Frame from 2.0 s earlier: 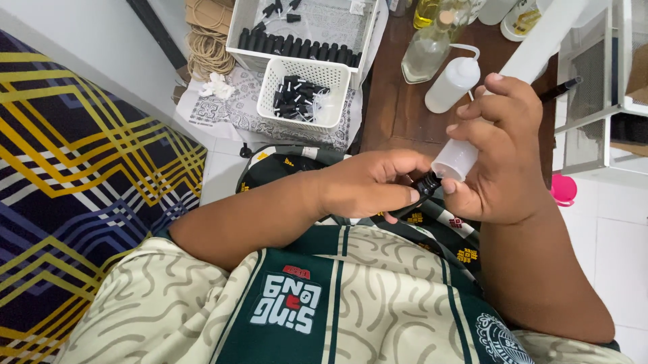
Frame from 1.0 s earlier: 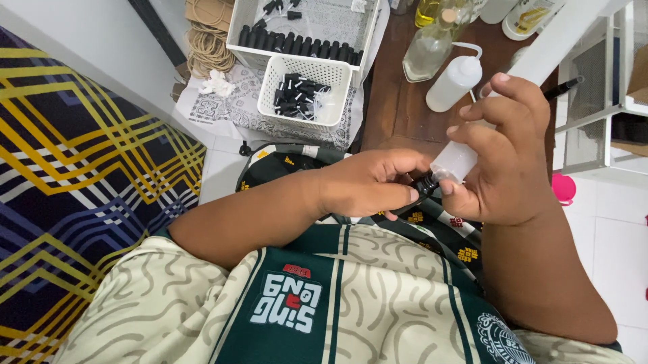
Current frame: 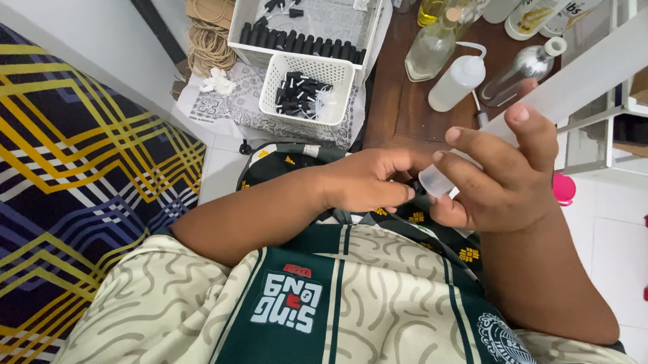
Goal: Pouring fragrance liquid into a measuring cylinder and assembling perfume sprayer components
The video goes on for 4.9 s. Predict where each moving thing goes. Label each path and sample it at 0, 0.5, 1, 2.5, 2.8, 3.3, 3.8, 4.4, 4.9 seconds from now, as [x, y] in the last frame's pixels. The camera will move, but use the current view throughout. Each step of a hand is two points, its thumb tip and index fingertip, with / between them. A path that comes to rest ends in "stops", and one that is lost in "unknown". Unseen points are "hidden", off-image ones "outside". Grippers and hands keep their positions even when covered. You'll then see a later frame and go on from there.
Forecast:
translucent plastic measuring cylinder: [547, 103] [511, 92] [459, 106] [437, 86] stops
small black perfume bottle: [414, 189] [399, 155] [351, 137] [378, 137] [402, 147] [442, 138] [437, 136] [442, 132] [439, 130]
left hand: [410, 192]/[437, 178] [392, 171]/[411, 151] [360, 147]/[361, 131] [384, 153]/[379, 124] [396, 160]/[398, 129] [284, 106]/[283, 96] [296, 105]/[294, 101] [313, 111]/[304, 111] [306, 102]/[306, 103]
right hand: [437, 207]/[442, 157] [531, 110]/[528, 79] [498, 95]/[484, 82] [387, 159]/[387, 131] [384, 160]/[387, 140] [431, 143]/[440, 137] [430, 140]/[438, 137] [429, 146]/[444, 135] [433, 152]/[434, 157]

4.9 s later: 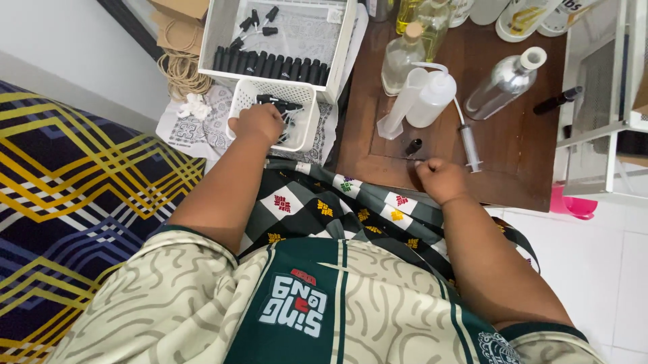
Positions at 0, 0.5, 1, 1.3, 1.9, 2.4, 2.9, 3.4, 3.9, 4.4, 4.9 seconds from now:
black sprayer head: hidden hidden hidden hidden hidden hidden [333, 169] [337, 173] [340, 184] [309, 123] [340, 150]
thin white dip tube: hidden hidden hidden hidden hidden hidden [355, 168] [347, 174] [358, 181] [374, 193] [366, 177]
left hand: [278, 122]/[280, 121] [259, 130]/[262, 134] [258, 131]/[262, 130] [262, 131]/[264, 132] [278, 117]/[275, 106] [304, 133]/[308, 127] [342, 173]/[341, 166] [347, 176]/[350, 173] [351, 190]/[350, 183] [299, 115]/[308, 102] [327, 143]/[330, 131]
right hand: [415, 166]/[419, 171] [419, 173]/[414, 172] [415, 170]/[414, 173] [399, 178]/[406, 186] [395, 171]/[403, 177] [373, 166]/[373, 153] [393, 155]/[396, 148] [355, 188]/[351, 160] [337, 189]/[333, 182] [379, 158]/[379, 156] [368, 178]/[371, 180]

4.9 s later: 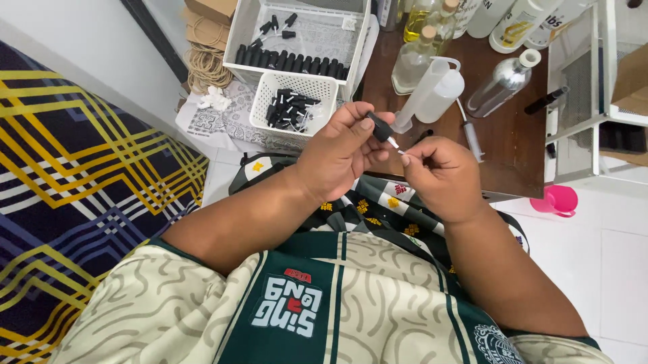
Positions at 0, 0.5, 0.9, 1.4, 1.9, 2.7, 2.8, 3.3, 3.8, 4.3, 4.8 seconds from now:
black sprayer head: [380, 127] [389, 140] [392, 147] [393, 152] [377, 138] [383, 161] [372, 156] [360, 153] [345, 139] [343, 135] [337, 137]
thin white dip tube: [401, 153] [408, 159] [409, 165] [411, 165] [398, 156] [399, 165] [400, 163] [383, 154] [364, 144] stops
left hand: [369, 120]/[370, 111] [383, 137]/[382, 123] [389, 143]/[388, 128] [390, 149]/[388, 134] [369, 135]/[368, 119] [385, 153]/[387, 159] [387, 153]/[389, 162] [371, 155]/[372, 152] [343, 122]/[343, 137] [349, 140]/[346, 130] [340, 133]/[338, 134]
right hand: [404, 153]/[406, 155] [412, 160]/[414, 165] [413, 165]/[413, 174] [411, 168]/[414, 178] [403, 160]/[400, 164] [407, 165]/[405, 171] [412, 163]/[409, 169] [393, 149]/[390, 161] [373, 145]/[369, 149] [369, 138]/[366, 148] [367, 149]/[364, 145]

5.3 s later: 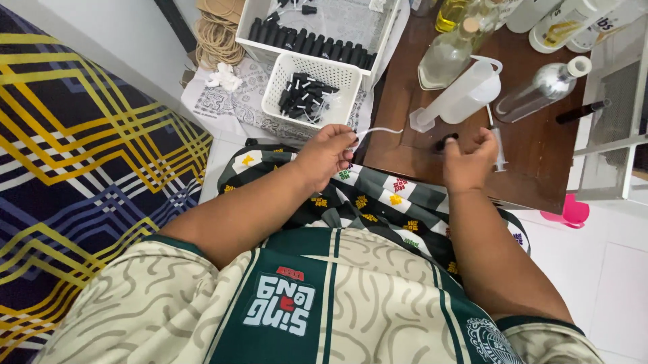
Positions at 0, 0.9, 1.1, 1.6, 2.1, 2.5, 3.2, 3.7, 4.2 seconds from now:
small black perfume bottle: [447, 142] [436, 150] [432, 157] [434, 170] [423, 183] [424, 185] [427, 187] [417, 185] [431, 176]
black sprayer head: [351, 139] [374, 136] [383, 142] [389, 151] [402, 162] [403, 166] [408, 168] [402, 169] [394, 158]
thin white dip tube: [383, 129] [412, 144] [420, 154] [419, 163] hidden hidden hidden hidden hidden
left hand: [353, 135]/[349, 132] [384, 141]/[379, 129] [391, 146]/[389, 136] [399, 156]/[395, 146] [412, 171]/[409, 152] [412, 174]/[412, 157] [419, 180]/[417, 160] [410, 180]/[411, 165] [410, 170]/[405, 156]
right hand: [450, 139]/[480, 129] [422, 152]/[429, 136] [418, 160]/[422, 142] [417, 169]/[422, 152] [403, 183]/[407, 165] [406, 184]/[403, 163] [398, 195]/[420, 160] [404, 197]/[402, 164] [413, 183]/[426, 156]

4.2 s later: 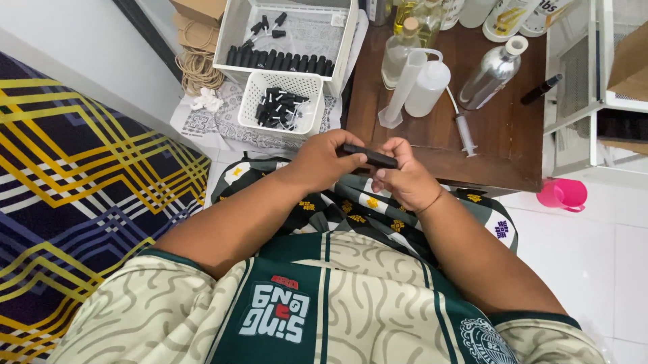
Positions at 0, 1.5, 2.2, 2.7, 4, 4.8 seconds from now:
small black perfume bottle: [382, 160] [386, 159] [434, 153] [444, 135] [450, 151] [448, 164]
black sprayer head: [353, 150] [388, 142] [446, 134] [459, 124] [471, 131] [467, 149]
small clear sprayer cap: hidden hidden [269, 140] [263, 129] [294, 129] [291, 127]
left hand: [364, 158]/[361, 146] [370, 157]/[364, 141] [277, 136]/[276, 134] [272, 131]/[268, 129] [299, 128]/[300, 126] [296, 127]/[298, 126]
right hand: [377, 172]/[387, 146] [385, 155]/[382, 141] [436, 139]/[436, 135] [444, 126]/[452, 120] [484, 126]/[458, 134] [477, 135]/[453, 154]

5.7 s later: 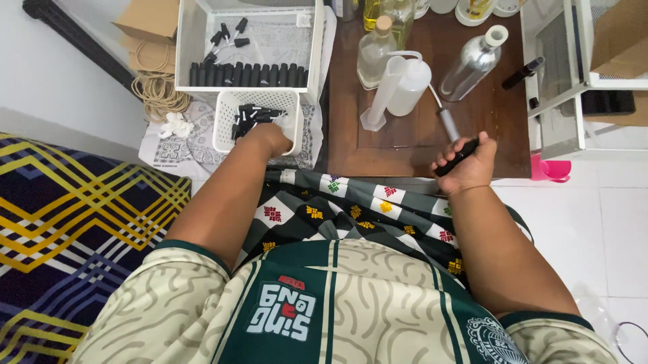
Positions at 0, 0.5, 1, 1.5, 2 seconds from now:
small black perfume bottle: [453, 161] [432, 151] [379, 183] [436, 162] [489, 143]
black sprayer head: [472, 146] [450, 130] [373, 171] [442, 147] [509, 124]
small clear sprayer cap: hidden hidden [363, 173] [372, 189] [513, 119]
left hand: [286, 150]/[273, 144] [288, 116]/[277, 101] [375, 186]/[379, 171] [386, 212]/[385, 187] [306, 155]/[322, 153]
right hand: [484, 132]/[457, 150] [466, 134]/[438, 130] [381, 163]/[362, 172] [374, 188]/[377, 192] [491, 126]/[495, 121]

